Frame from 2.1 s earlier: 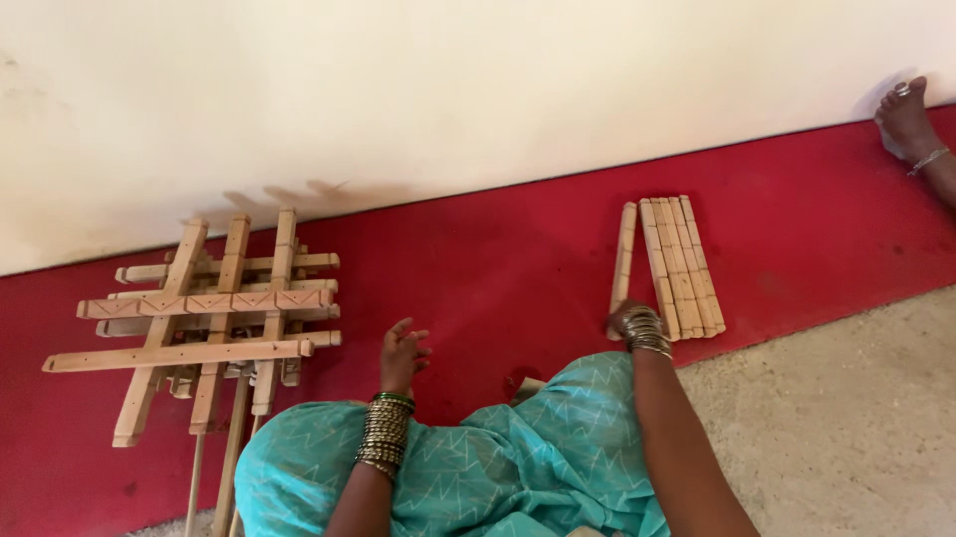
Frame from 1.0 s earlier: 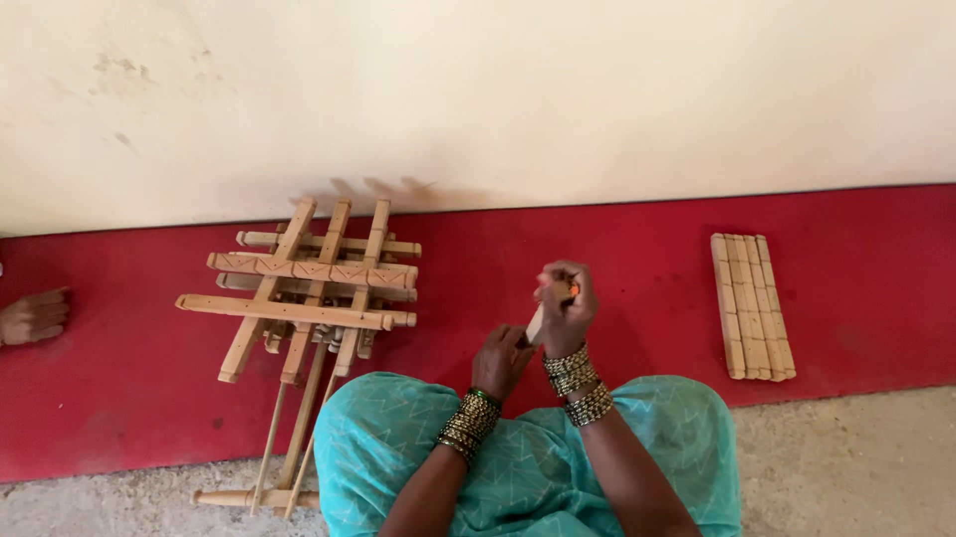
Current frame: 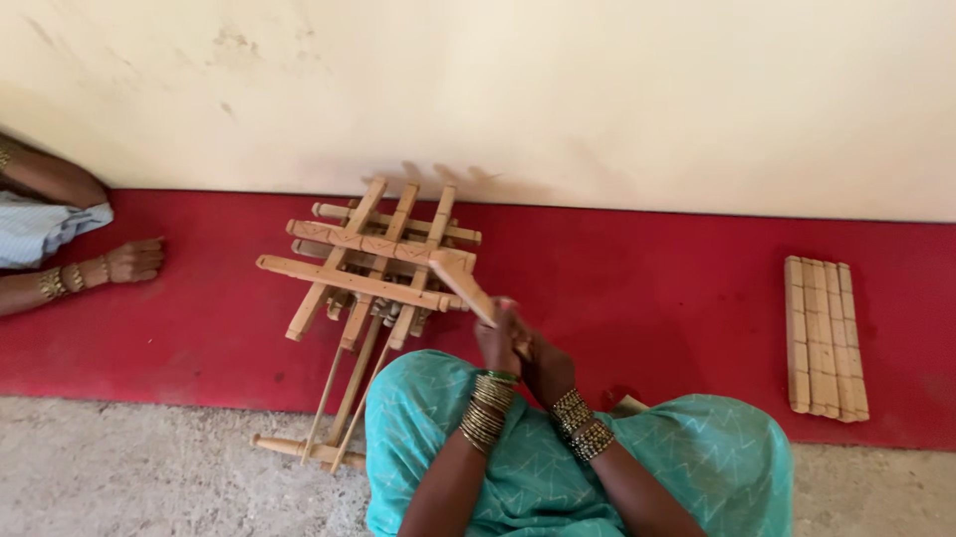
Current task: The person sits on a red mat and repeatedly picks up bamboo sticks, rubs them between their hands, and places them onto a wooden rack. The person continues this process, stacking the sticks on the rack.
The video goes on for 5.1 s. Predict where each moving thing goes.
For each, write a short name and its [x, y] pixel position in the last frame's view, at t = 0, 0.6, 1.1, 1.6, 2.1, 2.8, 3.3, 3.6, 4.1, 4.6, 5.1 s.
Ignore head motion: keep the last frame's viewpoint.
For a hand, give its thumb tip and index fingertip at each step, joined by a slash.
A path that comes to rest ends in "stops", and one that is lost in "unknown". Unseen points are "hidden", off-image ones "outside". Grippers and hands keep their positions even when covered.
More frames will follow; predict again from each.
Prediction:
wooden stick with dark bands: [482, 304] [475, 317] [470, 319] [478, 323] [478, 304] [538, 290] [625, 270] [606, 250] [577, 264] [615, 269] [641, 283]
small dark and orange rag: hidden hidden hidden hidden hidden hidden [650, 216] [617, 261] [663, 235] [673, 240] [682, 244]
left hand: [507, 301]/[513, 304] [464, 288]/[480, 303] [456, 288]/[470, 297] [463, 287]/[479, 298] [494, 293]/[500, 306] [474, 290]/[489, 268] [575, 366]/[575, 357] [580, 351]/[582, 343] [567, 330]/[592, 335] [581, 368]/[586, 352] [592, 377]/[601, 363]
right hand: [514, 346]/[522, 331] [524, 400]/[532, 401] [522, 377]/[546, 369] [533, 370]/[538, 390] [521, 355]/[531, 340] [534, 325]/[533, 319] [659, 181]/[657, 184] [640, 228]/[615, 228] [704, 223]/[690, 196] [582, 261]/[595, 278] [736, 213]/[691, 220]

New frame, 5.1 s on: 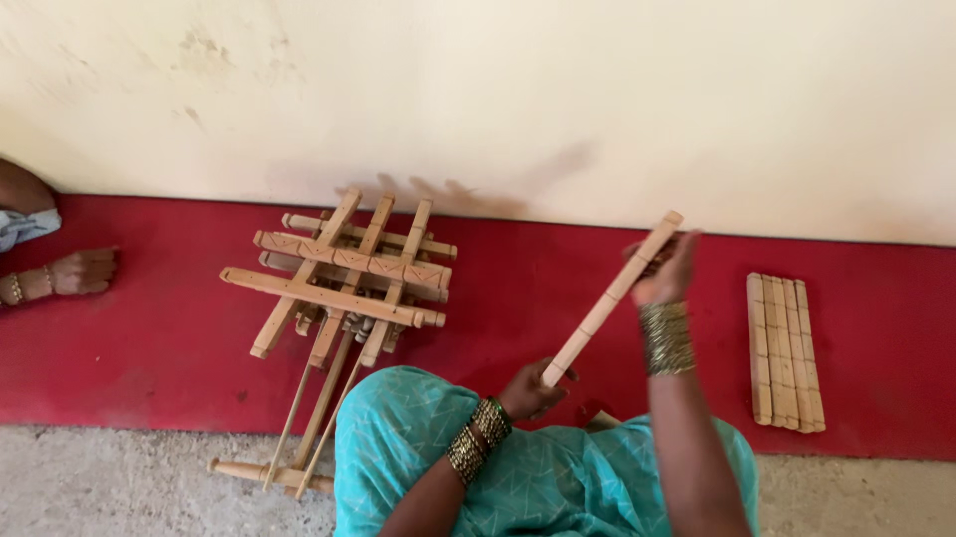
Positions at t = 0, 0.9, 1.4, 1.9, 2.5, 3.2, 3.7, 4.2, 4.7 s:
wooden stick with dark bands: [612, 298] [478, 314] [477, 316] [488, 320] [479, 314] [498, 331] [457, 315] [476, 320] [435, 247]
small dark and orange rag: [651, 261] [584, 303] [547, 326] [555, 319] [533, 328] [545, 353] [553, 371] hidden hidden
left hand: [565, 391]/[574, 377] [497, 315]/[494, 302] [492, 316]/[486, 299] [504, 322]/[497, 302] [494, 317]/[488, 300] [510, 327]/[505, 315] [448, 302]/[444, 288] [473, 304]/[464, 290] [504, 314]/[504, 304]
right hand: [701, 233]/[659, 238] [536, 338]/[539, 340] [559, 321]/[546, 301] [556, 311]/[546, 298] [536, 331]/[529, 315] [517, 352]/[519, 325] [556, 365]/[543, 334] [552, 361]/[554, 349] [504, 293]/[512, 279]

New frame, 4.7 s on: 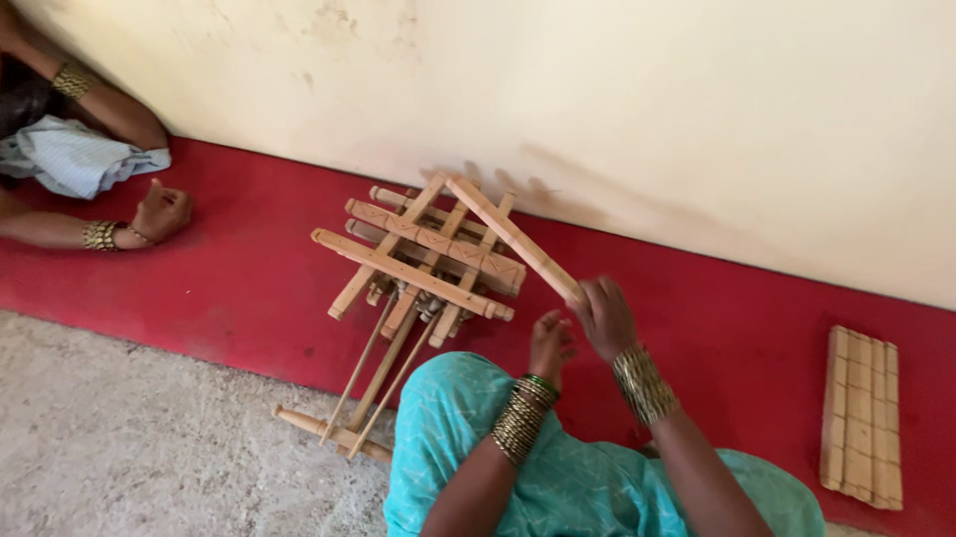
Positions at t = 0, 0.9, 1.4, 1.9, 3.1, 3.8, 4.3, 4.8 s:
wooden stick with dark bands: [517, 242] [457, 225] stops
wooden stick with dark bands: [835, 407] [835, 407] [835, 407] [798, 387] [568, 353] [577, 358] [538, 326] [566, 305]
left hand: [562, 321]/[561, 311] [561, 337]/[555, 324] [558, 359]/[553, 344] [561, 368]/[554, 349] [506, 297]/[520, 295] [544, 318]/[545, 312] [527, 326]/[552, 306] [577, 341]/[581, 337]
right hand: [570, 299]/[581, 287] [584, 257]/[583, 255] [800, 439]/[841, 452] [741, 406]/[740, 417] [576, 375]/[567, 351] [563, 365]/[578, 366] [535, 395]/[542, 418] [589, 356]/[585, 367]

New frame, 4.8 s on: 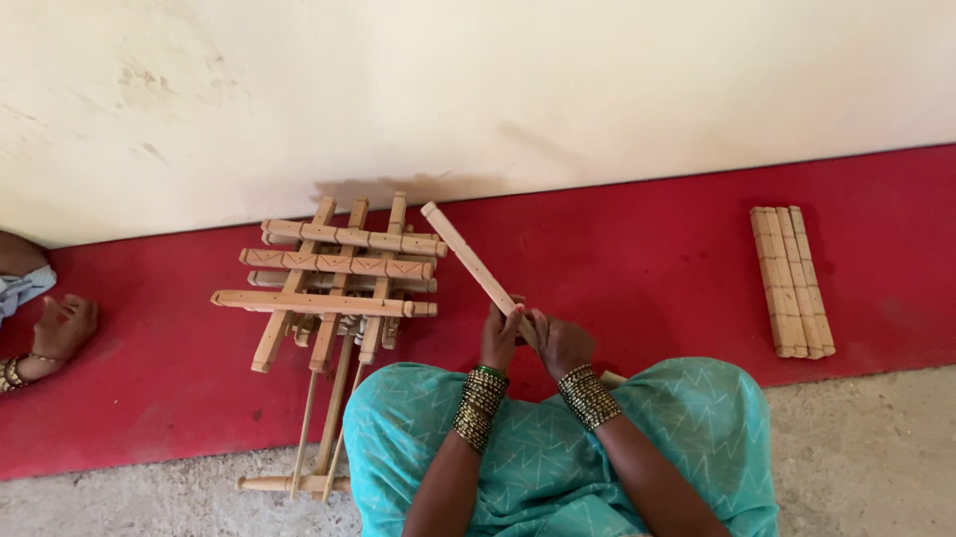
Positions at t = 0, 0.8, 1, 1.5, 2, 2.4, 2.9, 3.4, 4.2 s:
wooden stick with dark bands: [484, 277] [550, 324] [562, 329] [536, 307] [522, 303] [437, 273] [436, 279] [398, 227] [355, 216]
small dark and orange rag: hidden [567, 293] [568, 300] [528, 309] [549, 319] [528, 340] [530, 325] hidden hidden
left hand: [519, 305]/[522, 299] [563, 357]/[556, 322] [566, 369]/[558, 318] [559, 337]/[537, 297] [532, 306]/[533, 285] [478, 287]/[461, 271] [474, 284]/[450, 265] [491, 290]/[477, 277] [484, 297]/[474, 291]
right hand: [535, 314]/[538, 325] [586, 301]/[571, 284] [585, 300]/[574, 289] [540, 314]/[536, 306] [550, 313]/[542, 308] [514, 342]/[519, 336] [518, 329]/[512, 319] [495, 244]/[497, 237] [442, 225]/[432, 220]

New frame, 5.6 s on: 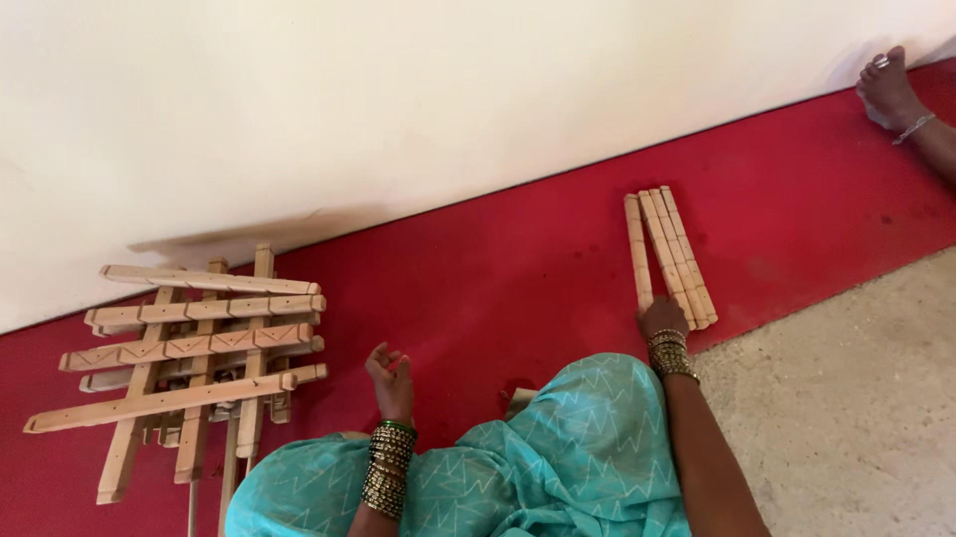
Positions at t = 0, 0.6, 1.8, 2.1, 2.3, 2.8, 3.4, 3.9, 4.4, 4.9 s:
wooden stick with dark bands: [639, 261] [532, 301] [421, 378] [412, 372] [409, 370] [412, 366] [417, 383] [413, 380] [395, 395] [407, 396]
small dark and orange rag: hidden hidden hidden hidden [419, 356] [422, 353] [461, 367] [458, 361] [400, 373] hidden
left hand: [405, 354]/[385, 342] [464, 356]/[442, 324] [438, 351]/[423, 345] [435, 349]/[416, 336] [427, 349]/[405, 333] [434, 353]/[407, 318] [344, 347]/[348, 343] [320, 366]/[344, 356] [302, 376]/[339, 360] [309, 374]/[331, 390]
right hand: [635, 301]/[660, 300] [532, 258]/[536, 254] [429, 350]/[414, 334] [431, 350]/[422, 330] [432, 365]/[418, 338] [432, 365]/[429, 355] [458, 360]/[449, 358] [461, 355]/[455, 352] [412, 385]/[402, 368] [444, 378]/[434, 371]

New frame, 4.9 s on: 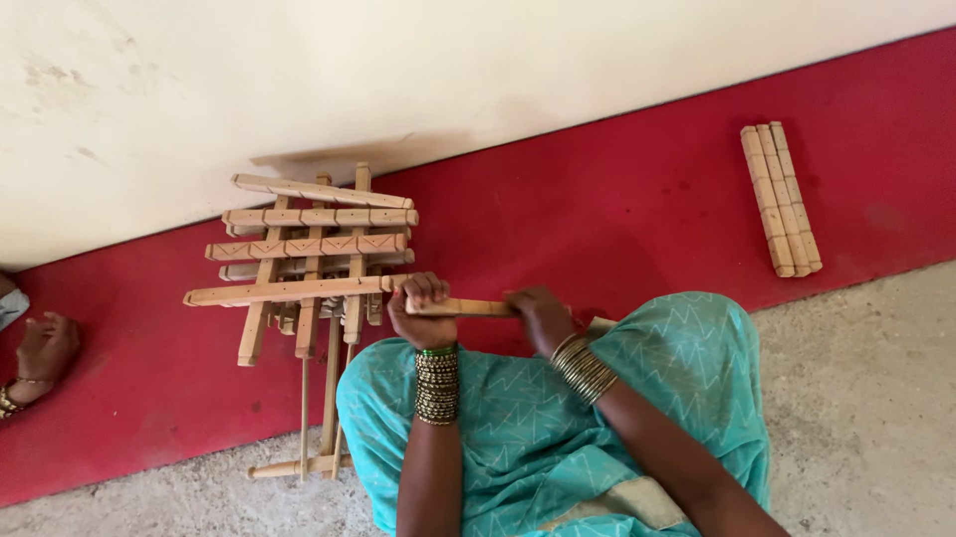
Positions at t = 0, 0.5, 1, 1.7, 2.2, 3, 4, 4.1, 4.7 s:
wooden stick with dark bands: [487, 307] [496, 304] [496, 306] [431, 267] [368, 165] [334, 167] [316, 204] [313, 209] [310, 215]
long wooden slat with small holes: [297, 291] [297, 291] [297, 291] [297, 291] [297, 291] [297, 291] [297, 291] [297, 291] [319, 279]
left hand: [396, 287]/[414, 304] [388, 283]/[424, 304] [399, 279]/[437, 308] [426, 263]/[428, 243] [457, 258]/[454, 253] [469, 257]/[470, 252] [469, 258]/[465, 257] [441, 257]/[416, 256] [393, 267]/[335, 283]
right hand: [517, 309]/[507, 301] [545, 292]/[538, 288] [508, 309]/[497, 289] [501, 308]/[512, 285] [425, 188]/[432, 166] [395, 182]/[400, 160] [396, 194]/[375, 186] [395, 197]/[374, 189] [387, 208]/[368, 199]

